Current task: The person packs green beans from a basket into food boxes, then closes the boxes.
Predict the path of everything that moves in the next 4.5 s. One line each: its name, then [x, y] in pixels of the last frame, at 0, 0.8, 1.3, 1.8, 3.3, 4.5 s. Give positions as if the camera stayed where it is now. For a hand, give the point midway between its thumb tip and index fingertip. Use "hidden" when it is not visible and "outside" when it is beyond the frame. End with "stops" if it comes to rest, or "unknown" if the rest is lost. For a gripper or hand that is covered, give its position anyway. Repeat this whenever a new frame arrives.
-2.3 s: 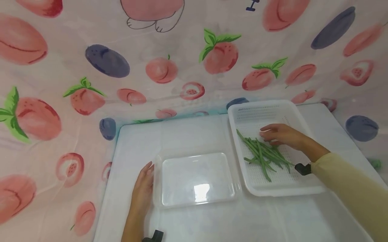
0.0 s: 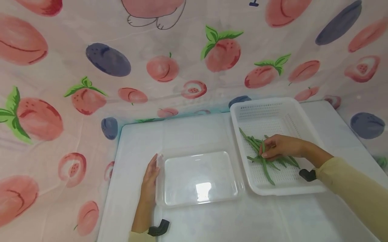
green bean: [265, 163] [264, 155] [265, 150] [255, 147] [216, 153] [199, 155]
right hand: [262, 156] [259, 147] [258, 141] [248, 142] [210, 151] [193, 154]

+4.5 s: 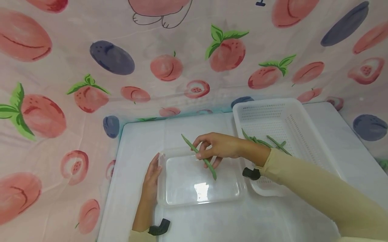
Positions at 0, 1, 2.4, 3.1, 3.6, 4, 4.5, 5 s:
green bean: [201, 155] [195, 165] [199, 180] stops
right hand: [196, 154] [194, 154] [245, 130] [259, 138] [260, 148] [258, 154] [257, 159] [257, 161]

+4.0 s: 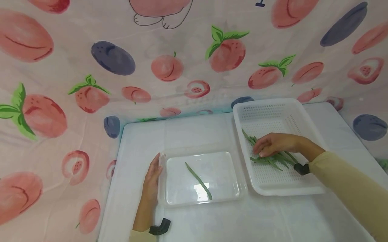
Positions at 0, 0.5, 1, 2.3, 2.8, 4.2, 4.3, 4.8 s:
green bean: hidden hidden [263, 154] [255, 140] [247, 142] [213, 153] [212, 153] [208, 155]
right hand: [258, 154] [258, 158] [257, 161] [253, 140] [245, 141] [210, 149] [208, 150] [204, 152]

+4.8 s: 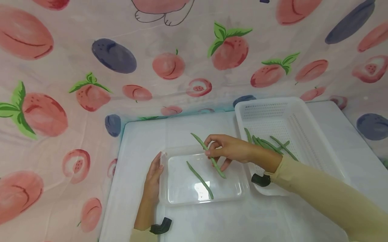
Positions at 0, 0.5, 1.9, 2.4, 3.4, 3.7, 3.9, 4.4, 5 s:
green bean: [210, 155] [205, 158] [204, 165] stops
right hand: [206, 152] [205, 152] [247, 132] [263, 130] [273, 134] [273, 135] [271, 137] [267, 143] [268, 144]

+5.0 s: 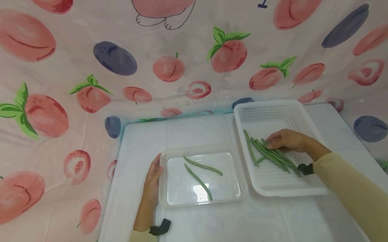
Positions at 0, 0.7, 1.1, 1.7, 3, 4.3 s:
green bean: [283, 156] [277, 154] [276, 151] [274, 147] [257, 147] [231, 153]
right hand: [266, 145] [265, 141] [266, 135] [266, 131] [248, 133] [224, 146]

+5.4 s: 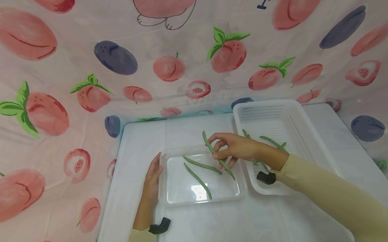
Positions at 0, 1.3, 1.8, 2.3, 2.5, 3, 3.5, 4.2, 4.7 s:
green bean: [218, 157] [214, 157] [210, 177] stops
right hand: [211, 151] [208, 151] [209, 151] [220, 140] [231, 135] [261, 126] [269, 132] [267, 136] [267, 141]

